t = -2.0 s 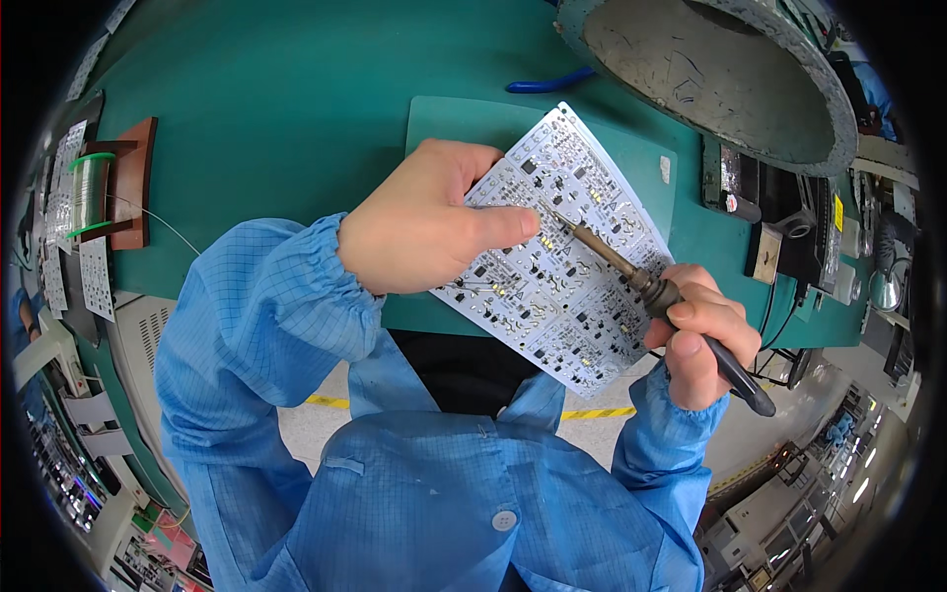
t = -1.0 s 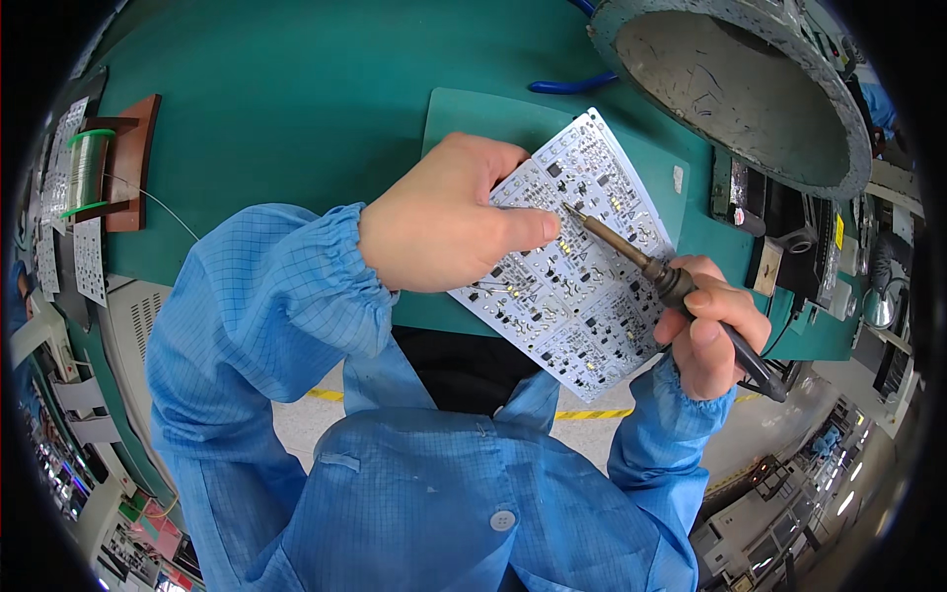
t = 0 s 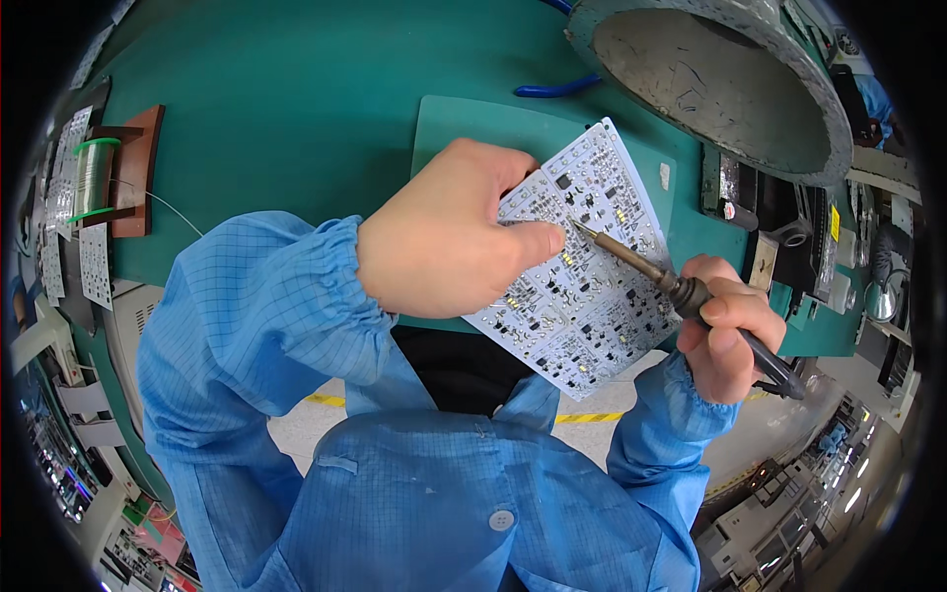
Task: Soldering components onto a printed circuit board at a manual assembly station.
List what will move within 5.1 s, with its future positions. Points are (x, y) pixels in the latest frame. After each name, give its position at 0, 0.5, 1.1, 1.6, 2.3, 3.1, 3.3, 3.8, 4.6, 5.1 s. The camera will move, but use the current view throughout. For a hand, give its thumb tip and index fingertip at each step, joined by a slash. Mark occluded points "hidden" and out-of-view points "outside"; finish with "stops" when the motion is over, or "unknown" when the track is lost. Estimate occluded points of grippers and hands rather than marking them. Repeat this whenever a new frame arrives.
white printed circuit board: (580, 266) (600, 278) (612, 286) (613, 288) (584, 275) (630, 352) (619, 349) (617, 335) (616, 308) (612, 319)
soldering iron with black handle: (690, 297) (717, 320) (731, 335) (732, 337) (745, 328) (763, 290) (763, 296) (767, 307) (761, 330) (768, 335)
left hand: (560, 238)/(566, 225) (583, 246)/(577, 233) (587, 258)/(565, 240) (590, 262)/(571, 243) (568, 251)/(555, 227) (612, 399)/(595, 373) (579, 372)/(592, 354) (549, 332)/(589, 311) (588, 414)/(584, 367) (629, 445)/(637, 400)
right hand: (724, 339)/(707, 308) (748, 371)/(735, 337) (758, 391)/(750, 354) (757, 389)/(753, 352) (765, 370)/(761, 331) (705, 307)/(748, 285) (702, 307)/(737, 297) (703, 305)/(744, 313) (692, 323)/(731, 341) (702, 328)/(737, 341)

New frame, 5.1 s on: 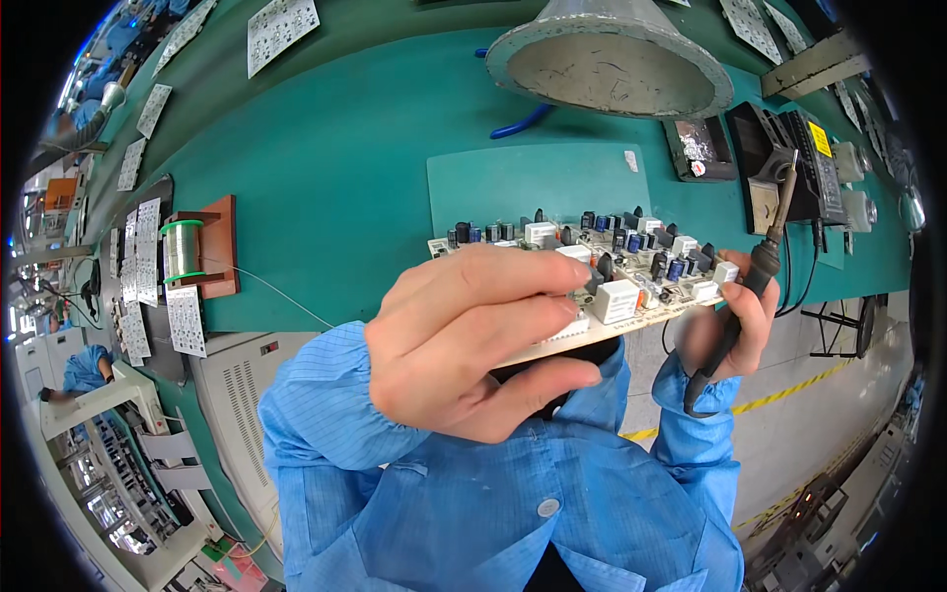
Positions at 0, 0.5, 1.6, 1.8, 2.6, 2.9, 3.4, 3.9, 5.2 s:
white printed circuit board: (580, 277) (589, 289) (576, 248) (585, 252) (572, 233) (569, 226) stops
soldering iron with black handle: (762, 263) (770, 262) (717, 266) (732, 247) (687, 222) (660, 195) (657, 191) (664, 188) (648, 176)
thin silver solder wire: (293, 302) (293, 302) (297, 310) (305, 308) (401, 184) (399, 185) (398, 189) (400, 192) (392, 179)
left hand: (594, 360)/(556, 301) (632, 372)/(602, 324) (428, 265)/(428, 245) (433, 267)/(435, 251) (529, 208)/(525, 201) (517, 210)/(516, 205) (526, 213)/(521, 206) (529, 216)/(523, 209) (511, 192)/(509, 190)
right hand: (700, 280)/(730, 278) (709, 278)/(743, 280) (690, 302)/(716, 285) (692, 278)/(718, 258) (710, 249)/(698, 218) (684, 212)/(675, 192) (680, 208)/(668, 187) (695, 204)/(676, 185) (676, 187)/(657, 171)

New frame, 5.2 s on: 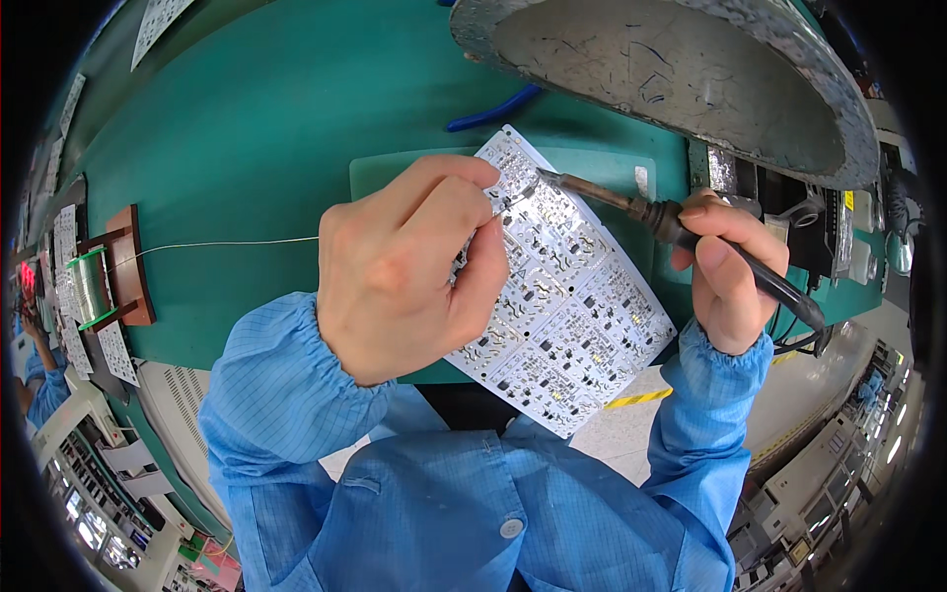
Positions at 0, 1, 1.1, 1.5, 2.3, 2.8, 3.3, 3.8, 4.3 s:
left hand: (473, 222)/(471, 226) (485, 211)/(486, 215) (484, 209)/(489, 212) (489, 208)/(496, 207) (497, 210)/(504, 204) (501, 208)/(508, 202) (493, 216)/(513, 210) stops
right hand: (706, 251)/(682, 214) (712, 252)/(680, 216) (712, 253)/(681, 214) (715, 257)/(684, 220) (719, 268)/(688, 228) (718, 273)/(692, 232) (715, 277)/(689, 238) stops

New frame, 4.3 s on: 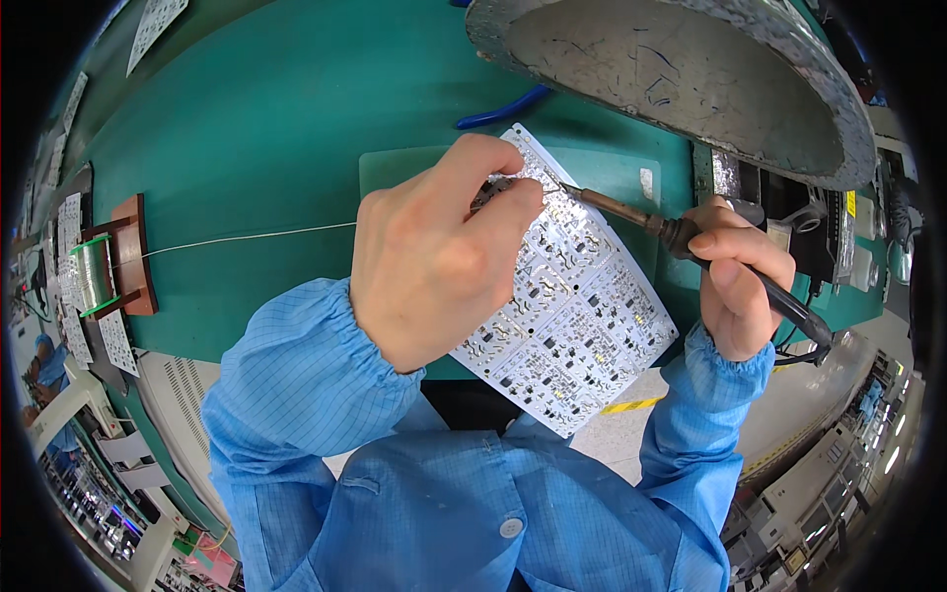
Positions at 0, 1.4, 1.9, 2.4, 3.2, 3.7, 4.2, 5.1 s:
white printed circuit board: (547, 287) (522, 300) (523, 297) (525, 298) (523, 299) (524, 298) (528, 304) (538, 317)
soldering iron with black handle: (682, 237) (690, 308) (671, 291) (672, 286) (672, 274) (674, 269) (673, 263) (724, 311)
thin silver solder wire: (305, 229) (165, 273) stops
left hand: (499, 219)/(522, 203) (535, 217)/(545, 201) (535, 217)/(549, 199) (536, 219)/(548, 200) (540, 216)/(553, 202) (539, 217)/(546, 207) unknown
right hand: (718, 279)/(695, 242) (692, 368)/(704, 313) (683, 342)/(680, 300) (690, 345)/(684, 294) (688, 331)/(684, 288) (689, 325)/(683, 282) (688, 316)/(685, 279) (745, 382)/(742, 335)

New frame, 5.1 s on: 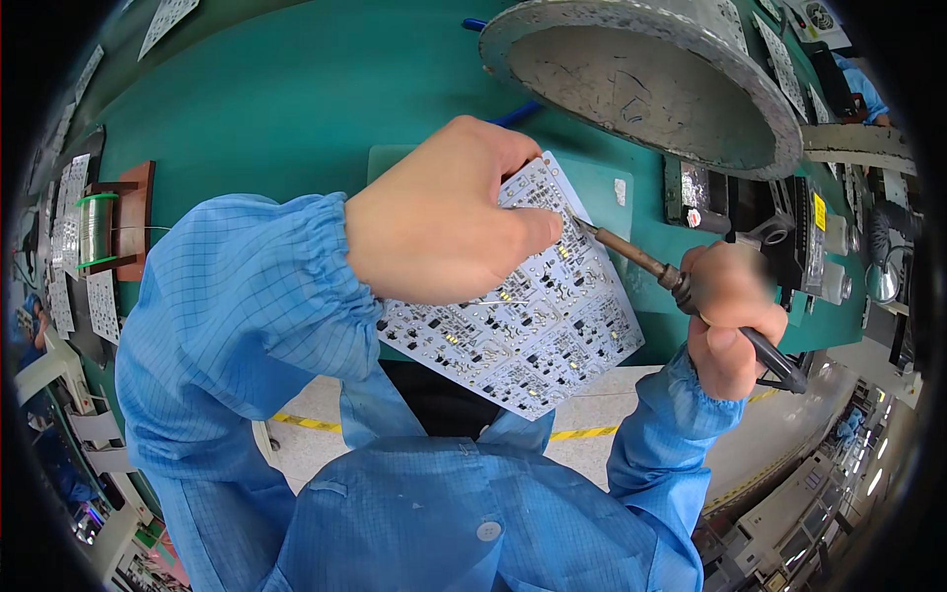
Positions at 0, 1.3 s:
soldering iron with black handle: (688, 290) (709, 302)
right hand: (712, 353)/(707, 311) (733, 361)/(727, 325)

